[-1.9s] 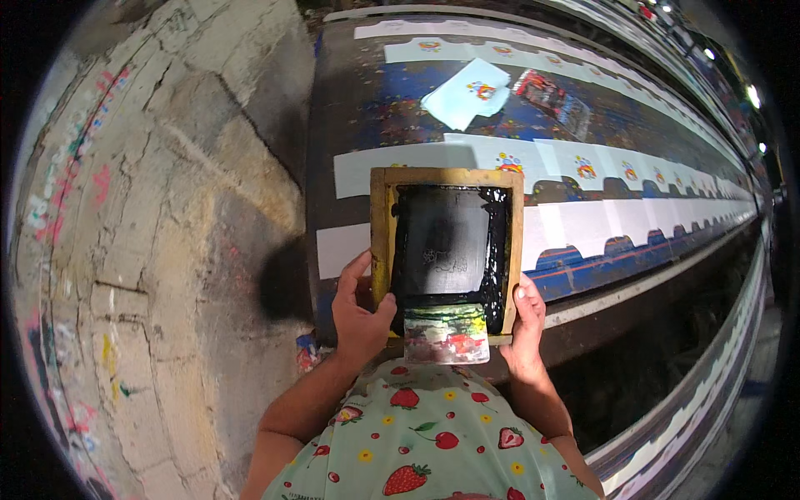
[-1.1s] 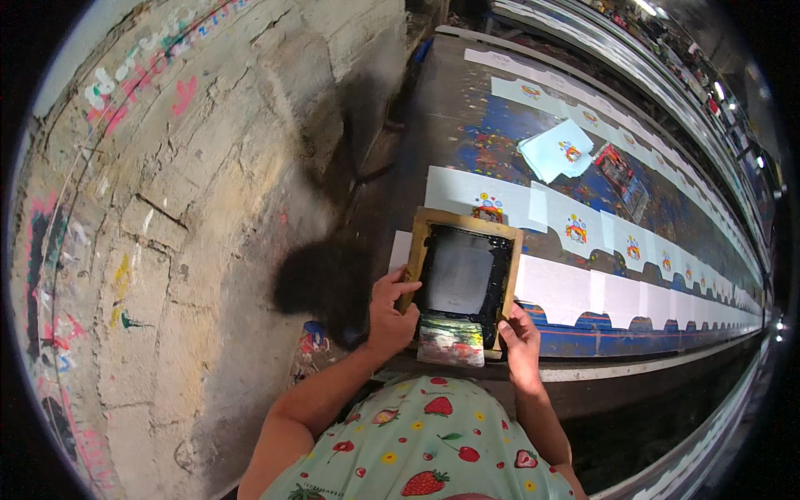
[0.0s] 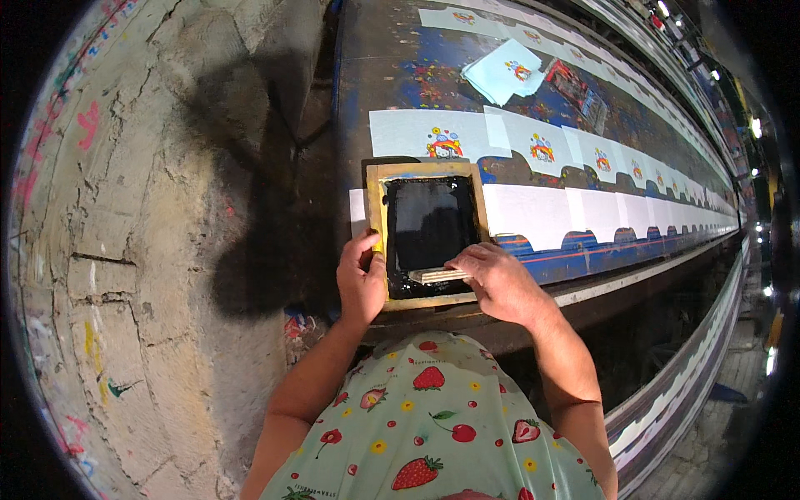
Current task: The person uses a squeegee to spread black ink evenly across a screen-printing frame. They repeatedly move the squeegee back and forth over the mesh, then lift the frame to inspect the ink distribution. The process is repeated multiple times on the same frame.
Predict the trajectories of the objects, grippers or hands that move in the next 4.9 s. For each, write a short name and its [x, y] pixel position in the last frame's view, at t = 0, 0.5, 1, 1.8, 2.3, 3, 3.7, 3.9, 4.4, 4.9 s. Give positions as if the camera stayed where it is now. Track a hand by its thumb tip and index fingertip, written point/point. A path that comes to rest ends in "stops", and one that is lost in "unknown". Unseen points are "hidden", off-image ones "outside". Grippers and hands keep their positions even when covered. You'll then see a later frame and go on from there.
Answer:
wooden screen-printing frame: [429, 234] [429, 234] [428, 233] [429, 237] [427, 235] [430, 229] [540, 225] stops
paint-stained squeegee: [440, 275] [436, 265] [443, 270] [428, 191] [429, 280] [437, 294] [543, 275] [545, 275] [546, 276] [544, 248]
left hand: [379, 260]/[375, 237] [379, 257]/[376, 229] [380, 256]/[376, 228] [378, 261]/[375, 232] [378, 262]/[372, 236] [377, 270]/[383, 247] [500, 258]/[512, 241] [499, 260]/[510, 242] [504, 259]/[516, 243] [504, 264]/[509, 242]
right hand: [475, 283]/[453, 266] [470, 283]/[448, 262] [475, 281]/[449, 259] [460, 198]/[436, 181] [461, 296]/[438, 273] [475, 304]/[481, 278] [569, 287]/[575, 267] [571, 287]/[574, 268] [560, 299]/[563, 278] [570, 248]/[559, 238]

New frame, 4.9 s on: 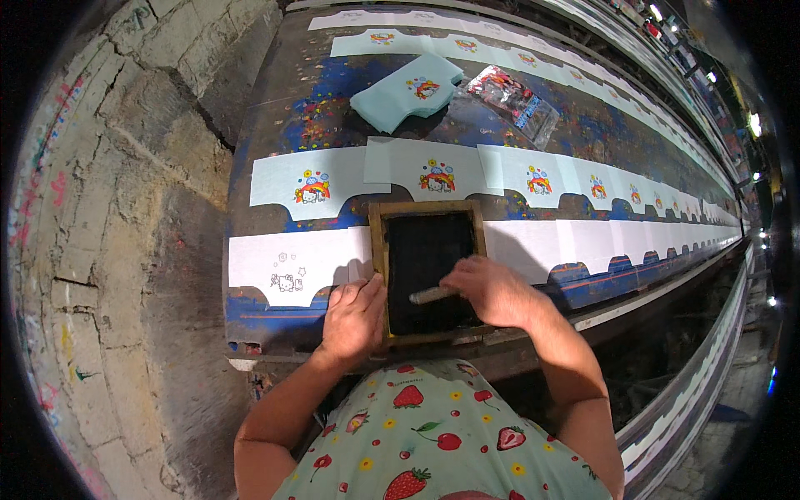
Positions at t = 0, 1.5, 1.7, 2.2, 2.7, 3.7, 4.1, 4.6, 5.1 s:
wooden screen-printing frame: [430, 271] [427, 267] [434, 261] [524, 258] [523, 258] [521, 262] [522, 261] [531, 257] [591, 251]
paint-stained squeegee: [436, 294] [435, 325] [435, 324] [521, 309] [527, 309] [521, 244] [527, 301] [529, 309] [586, 295]
left hand: [378, 311]/[383, 288] [382, 299]/[384, 274] [382, 299]/[391, 283] [485, 291]/[497, 276] [484, 290]/[494, 275] [479, 281]/[471, 246] [481, 279]/[474, 247] [486, 290]/[492, 263] [557, 279]/[568, 260]
right hand: [465, 295]/[448, 284] [474, 332]/[483, 306] [473, 335]/[481, 312] [552, 317]/[558, 300] [540, 335]/[539, 316] [543, 254]/[527, 239] [546, 313]/[533, 302] [563, 314]/[569, 294] [610, 302]/[614, 287]

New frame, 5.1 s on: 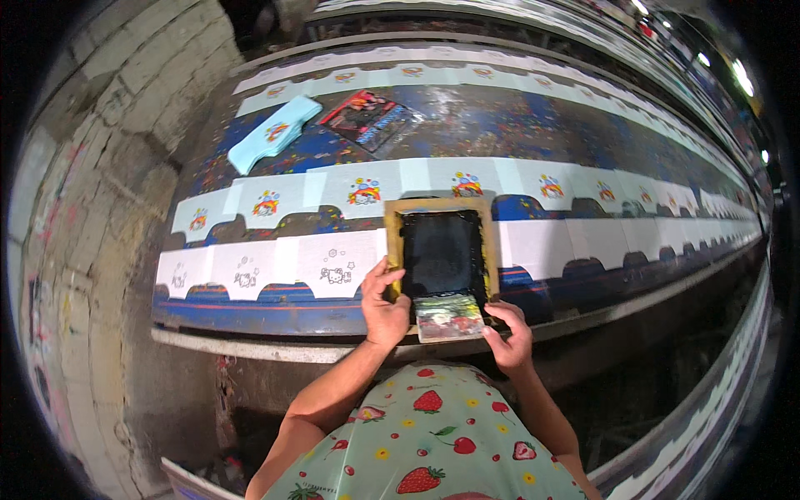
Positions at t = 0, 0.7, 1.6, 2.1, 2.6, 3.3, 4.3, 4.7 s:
wooden screen-printing frame: [442, 262] [449, 263] [451, 265] [451, 267] [450, 272] [449, 269] [537, 254] [543, 256]
paint-stained squeegee: [449, 319] [453, 316] [449, 228] [445, 229] [445, 235] [453, 314] [546, 304] [555, 301]
left hand: [400, 297]/[403, 274] [409, 296]/[409, 277] [414, 299]/[414, 278] [413, 301]/[407, 272] [404, 294]/[397, 269] [405, 293]/[395, 268] [500, 289]/[507, 270] [505, 288]/[509, 269]
right hand: [484, 328]/[487, 308] [465, 347]/[458, 327] [472, 232]/[455, 220] [472, 232]/[453, 220] [472, 239]/[450, 227] [469, 328]/[453, 313] [572, 319]/[575, 300] [574, 321]/[575, 303]

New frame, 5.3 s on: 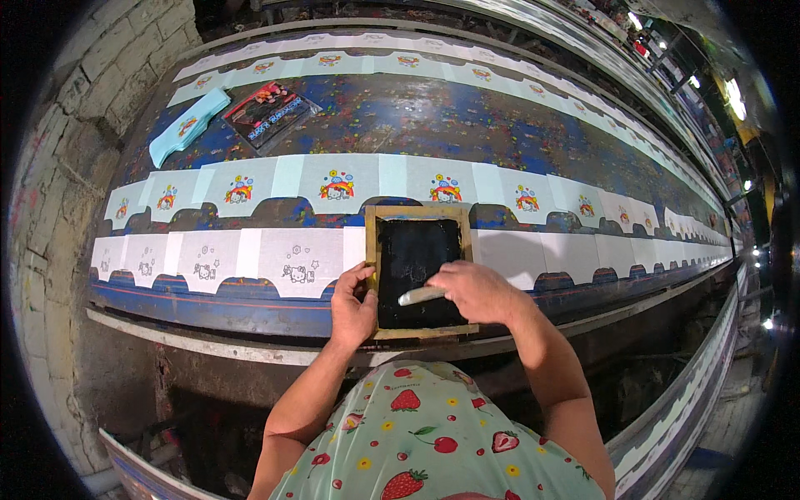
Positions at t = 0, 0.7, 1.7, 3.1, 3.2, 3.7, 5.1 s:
wooden screen-printing frame: [421, 271] [419, 274] [437, 265] [507, 273] [508, 273] [508, 271] [573, 264]
paint-stained squeegee: [425, 295] [418, 278] [440, 325] [523, 303] [518, 273] [512, 254] [576, 306]
left hand: [373, 292]/[368, 268] [371, 297]/[359, 261] [387, 306]/[393, 282] [469, 299]/[463, 277] [469, 296]/[457, 269] [471, 296]/[456, 260] [544, 292]/[555, 277]
right hand: [449, 294]/[432, 287] [437, 288]/[420, 274] [475, 338]/[481, 316] [541, 304]/[529, 297] [538, 275]/[525, 266] [533, 263]/[518, 251] [594, 318]/[597, 302]

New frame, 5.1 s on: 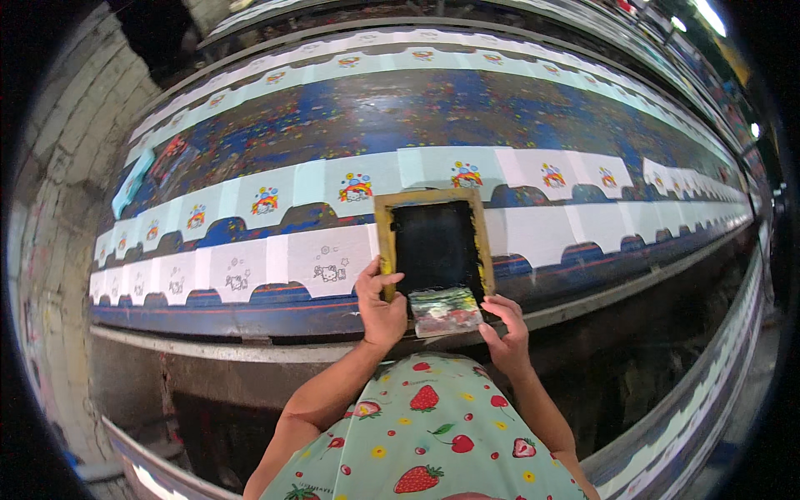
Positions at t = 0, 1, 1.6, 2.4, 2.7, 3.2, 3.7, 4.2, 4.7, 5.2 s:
wooden screen-printing frame: [435, 256] [448, 252] [447, 256] [445, 255] [464, 246] [536, 243] stops
paint-stained squeegee: [446, 311] [457, 300] [446, 221] [449, 311] [473, 310] [544, 294] [546, 293] [541, 245] [532, 226] [546, 284]
left hand: [395, 295]/[399, 276] [412, 291]/[413, 274] [407, 283]/[402, 253] [403, 293]/[398, 261] [421, 292]/[422, 262] [499, 277]/[503, 252] [501, 278]/[502, 254] [497, 270]/[489, 246] stops
right hand: [480, 327]/[484, 305] [484, 299]/[467, 291] [472, 230]/[452, 216] [461, 338]/[455, 312] [511, 313]/[514, 291] [575, 294]/[573, 279] [556, 310]/[550, 292] [560, 244]/[548, 238] [552, 232]/[537, 220] [560, 294]/[548, 282]

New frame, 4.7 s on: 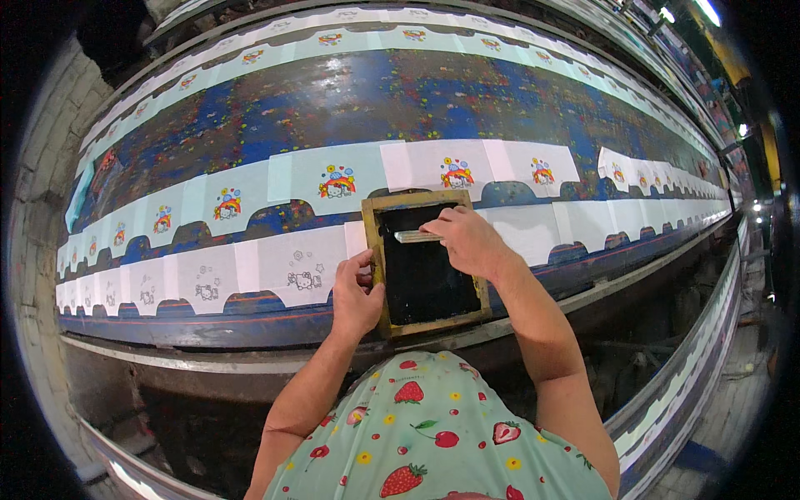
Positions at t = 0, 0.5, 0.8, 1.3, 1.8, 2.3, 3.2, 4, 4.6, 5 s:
wooden screen-printing frame: [425, 262] [423, 257] [424, 258] [485, 245] [526, 242] [522, 242] [521, 247] [527, 241] [586, 232] [581, 233]
paint-stained squeegee: [421, 236] [430, 309] [433, 317] [495, 304] [534, 290] [536, 289] [524, 230] [539, 293] [590, 275] [599, 271]
left hand: [379, 286]/[369, 254] [378, 285]/[370, 257] [378, 295]/[376, 266] [441, 285]/[448, 263] [486, 275]/[493, 256] [489, 274]/[492, 257] [486, 274]/[484, 246] [483, 277]/[489, 251] [556, 259]/[565, 242] [558, 257]/[563, 241]
right hand: [447, 244]/[428, 230] [449, 320]/[431, 307] [451, 331]/[453, 305] [523, 311]/[527, 290] [560, 300]/[563, 282] [544, 301]/[536, 287] [542, 236]/[528, 226] [561, 294]/[565, 273] [606, 283]/[609, 266] [607, 287]/[610, 272]

